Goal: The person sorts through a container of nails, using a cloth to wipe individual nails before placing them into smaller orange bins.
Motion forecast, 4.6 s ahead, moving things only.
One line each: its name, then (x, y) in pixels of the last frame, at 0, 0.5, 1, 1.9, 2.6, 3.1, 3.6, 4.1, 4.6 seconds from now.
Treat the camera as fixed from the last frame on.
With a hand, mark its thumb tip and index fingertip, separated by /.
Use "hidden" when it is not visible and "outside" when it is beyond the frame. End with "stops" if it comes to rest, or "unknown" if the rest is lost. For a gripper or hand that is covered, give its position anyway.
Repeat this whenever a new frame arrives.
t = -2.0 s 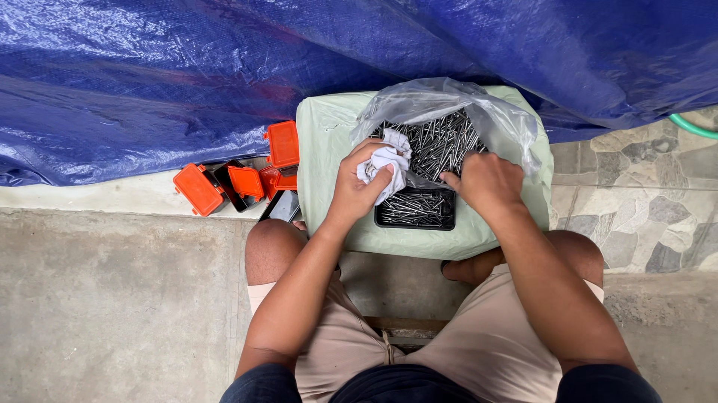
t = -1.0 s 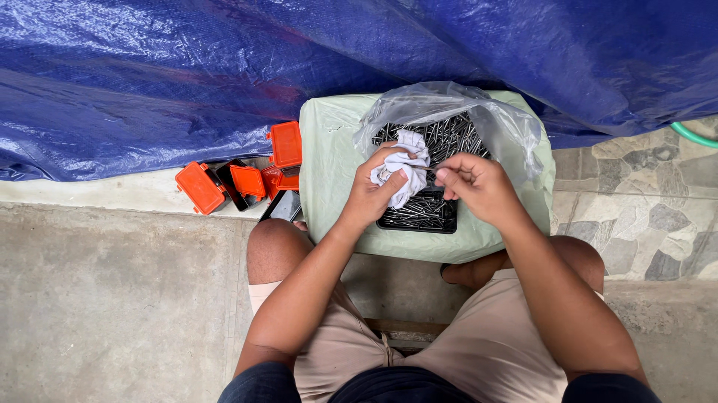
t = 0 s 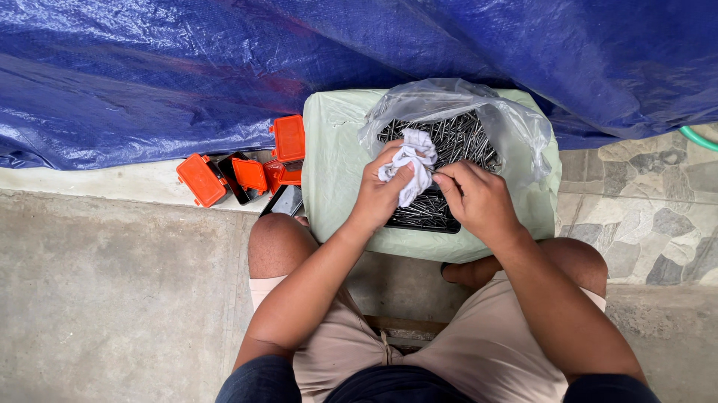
white cloth: (412, 163) (413, 170) (410, 164) (404, 162) (399, 162) (407, 169) (410, 170) (418, 176) (415, 174)
left hand: (414, 164)/(422, 156) (418, 169)/(425, 164) (411, 168)/(416, 160) (405, 159)/(413, 152) (402, 157)/(407, 153) (411, 165)/(419, 158) (414, 167)/(422, 158) (426, 176)/(431, 165) (421, 173)/(427, 161)

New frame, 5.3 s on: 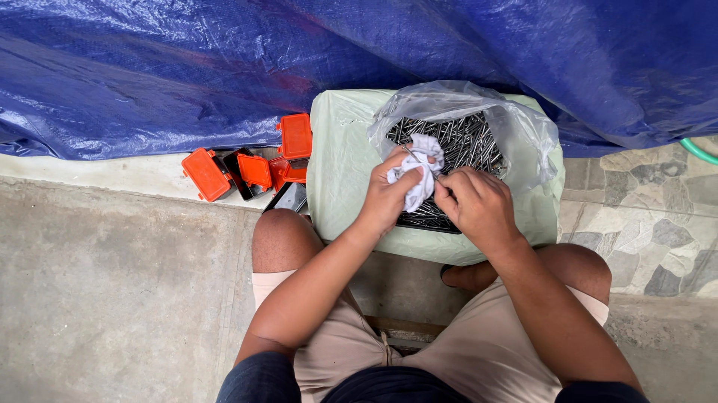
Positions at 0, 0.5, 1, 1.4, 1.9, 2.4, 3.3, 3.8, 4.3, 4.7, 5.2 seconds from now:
white cloth: (420, 169) (420, 171) (438, 197) (429, 176) (396, 154) (388, 152) (408, 161) (425, 170) (425, 172) (416, 165) (423, 171)
steel nail: (434, 176) (428, 171) (457, 177) (447, 167) (439, 174) (435, 206) hidden hidden hidden hidden hidden
steel nails: hidden hidden hidden hidden hidden hidden (460, 153) (437, 170) (432, 167) (437, 176) (426, 162)
left hand: (425, 169)/(429, 159) (430, 171)/(433, 164) (445, 204)/(450, 198) (438, 180)/(442, 164) (399, 152)/(404, 149) (386, 149)/(393, 141) (408, 160)/(416, 152) (435, 173)/(437, 162) (433, 177)/(437, 165) (423, 165)/(426, 157) (433, 174)/(434, 163)
right hand: (442, 180)/(446, 184) (437, 183)/(442, 182) (467, 165)/(464, 160) (472, 168)/(470, 163) (456, 185)/(452, 184) (447, 209)/(446, 205) (465, 153)/(464, 146) (446, 181)/(448, 175) (450, 179)/(450, 178) (446, 181)/(446, 180) (442, 178)/(445, 176)

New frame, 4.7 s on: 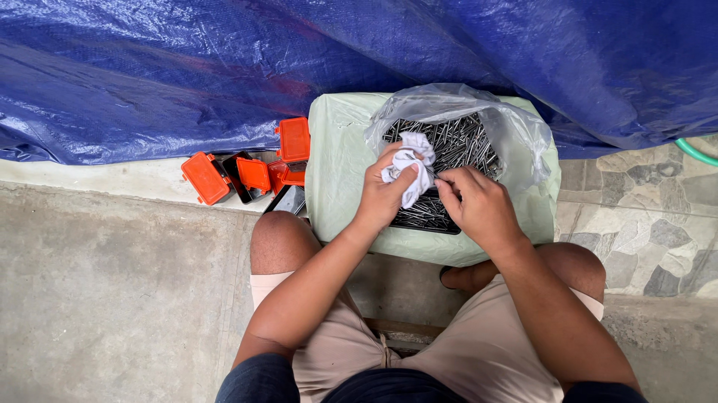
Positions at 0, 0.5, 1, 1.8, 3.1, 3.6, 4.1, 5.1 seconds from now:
white cloth: (412, 166) (419, 172) (421, 172) (376, 147) (397, 157) (411, 165) (410, 164) (427, 200)
steel nails: (433, 176) (422, 163) (426, 166) (438, 198) hidden hidden hidden hidden
steel nail: hidden hidden hidden hidden (471, 145) (437, 168) (432, 175) (433, 175)
left hand: (418, 166)/(422, 158) (429, 174)/(430, 164) (432, 181)/(432, 169) (379, 147)/(380, 141) (402, 155)/(405, 146) (417, 161)/(422, 152) (413, 160)/(421, 152) (442, 201)/(443, 196)
right hand: (442, 181)/(442, 180) (438, 178)/(441, 176) (446, 178)/(441, 177) (452, 201)/(450, 197) (477, 146)/(486, 145) (447, 176)/(444, 173) (440, 180)/(437, 176) (439, 172)/(436, 168)

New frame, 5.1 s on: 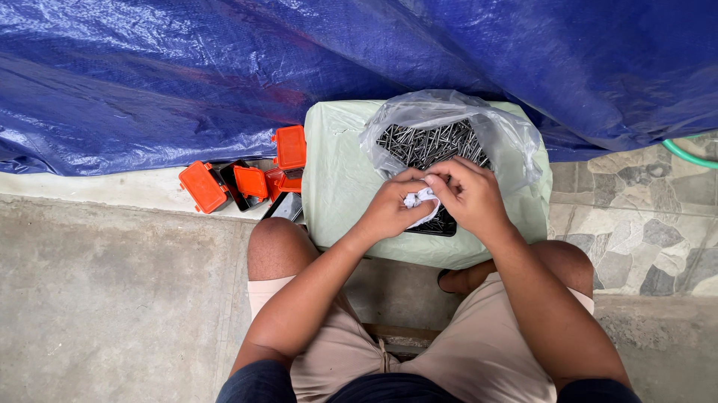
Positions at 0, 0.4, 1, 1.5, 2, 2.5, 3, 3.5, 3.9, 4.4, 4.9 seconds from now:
white cloth: (422, 204) (418, 183) (404, 170) (376, 155) (385, 160) (388, 162) (406, 169) (410, 176) (397, 168) (398, 167) (378, 152)
steel nail: (426, 179) (445, 147) (422, 174) (443, 159) hidden hidden hidden hidden hidden hidden hidden
steel nails: hidden hidden hidden hidden hidden hidden (419, 167) (421, 170) (424, 179) (430, 174) (451, 157)
left hand: (436, 205)/(436, 199) (426, 188)/(429, 177) (408, 166)/(414, 160) (378, 150)/(385, 144) (387, 155)/(393, 150) (393, 157)/(397, 152) (418, 173)/(416, 157) (422, 178)/(423, 168) (406, 168)/(409, 161) (407, 165)/(411, 158) (384, 150)/(386, 144)
right hand: (432, 176)/(429, 172) (468, 154)/(465, 151) (433, 180)/(430, 173) (460, 171)/(453, 160) (453, 158)/(453, 154) (440, 157)/(441, 153) (431, 180)/(428, 171) (431, 180)/(430, 177) (437, 180)/(435, 184) (445, 177)/(442, 180) (467, 161)/(459, 167)

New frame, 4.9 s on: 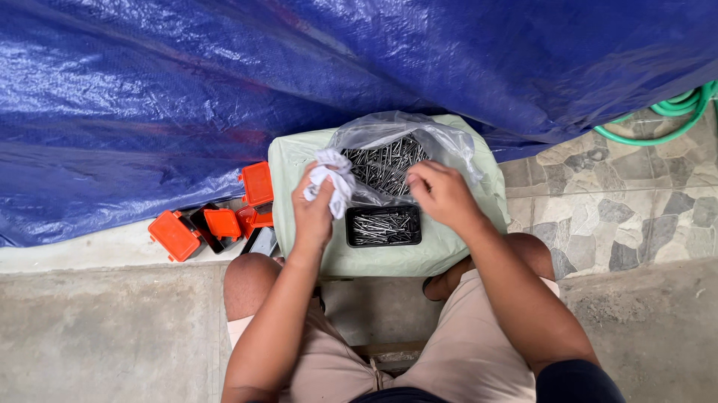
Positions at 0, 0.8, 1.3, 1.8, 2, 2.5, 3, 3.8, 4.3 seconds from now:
white cloth: (331, 179) (323, 182) (330, 183) (337, 186) (339, 187) (347, 190) (355, 191) (367, 198) (362, 196)
steel nails: (398, 174) (388, 223) hidden hidden hidden hidden hidden hidden hidden
steel nails: hidden hidden hidden hidden hidden hidden (425, 175) (377, 190) (376, 195)
left hand: (336, 176)/(337, 171) (322, 175)/(327, 171) (332, 178)/(335, 174) (339, 181)/(342, 176) (343, 182)/(347, 176) (353, 184)/(356, 178) (359, 189)/(361, 181) (375, 196)/(376, 190) (369, 193)/(372, 186)
right hand: (413, 175)/(407, 181) (396, 217)/(401, 221) (424, 177)/(430, 175) (432, 176)/(432, 168) (416, 190)/(427, 191) (428, 189)/(434, 195) (428, 175)/(432, 174) (385, 199)/(386, 197) (384, 199)/(381, 201)

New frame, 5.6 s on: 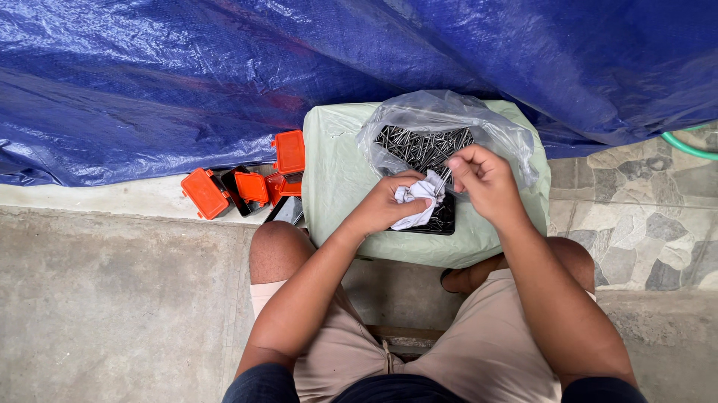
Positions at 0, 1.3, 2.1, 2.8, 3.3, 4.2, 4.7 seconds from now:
white cloth: (418, 199) (400, 171) (415, 188) (366, 161) (375, 163) (405, 175) (403, 174)
steel nails: (445, 175) (419, 175) (421, 171) (448, 181) hidden hidden hidden
left hand: (430, 205)/(431, 197) (405, 166)/(412, 160) (427, 191)/(426, 186) (372, 158)/(374, 156) (382, 160)/(384, 158) (402, 170)/(401, 157) (404, 170)/(406, 167)
right hand: (452, 159)/(448, 162) (427, 178)/(425, 178) (428, 174)/(426, 161) (461, 178)/(457, 172) (456, 170)/(464, 163) (431, 182)/(428, 180) (426, 183)/(429, 181)

